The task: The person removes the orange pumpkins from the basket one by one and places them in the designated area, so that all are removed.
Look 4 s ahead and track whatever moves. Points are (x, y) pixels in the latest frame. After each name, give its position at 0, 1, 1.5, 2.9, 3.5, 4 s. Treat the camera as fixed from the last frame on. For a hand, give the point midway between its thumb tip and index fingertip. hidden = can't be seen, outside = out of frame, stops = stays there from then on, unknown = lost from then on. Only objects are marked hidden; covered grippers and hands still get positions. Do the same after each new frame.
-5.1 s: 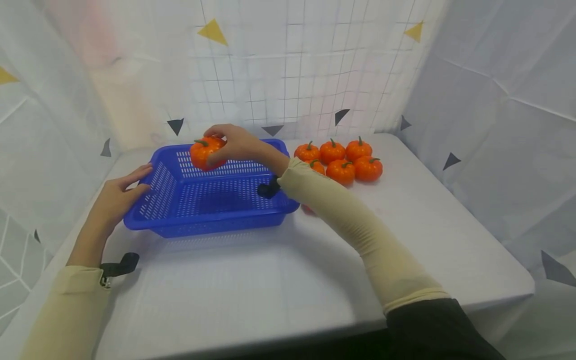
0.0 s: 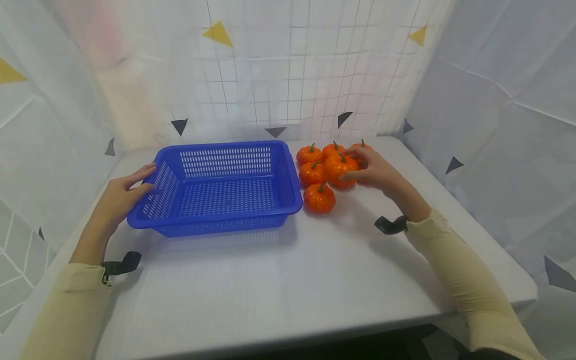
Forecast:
small orange pumpkin: (340, 171) (351, 181) (351, 187) (348, 196) stops
right hand: (346, 166) (356, 179) (356, 185) (353, 193) stops

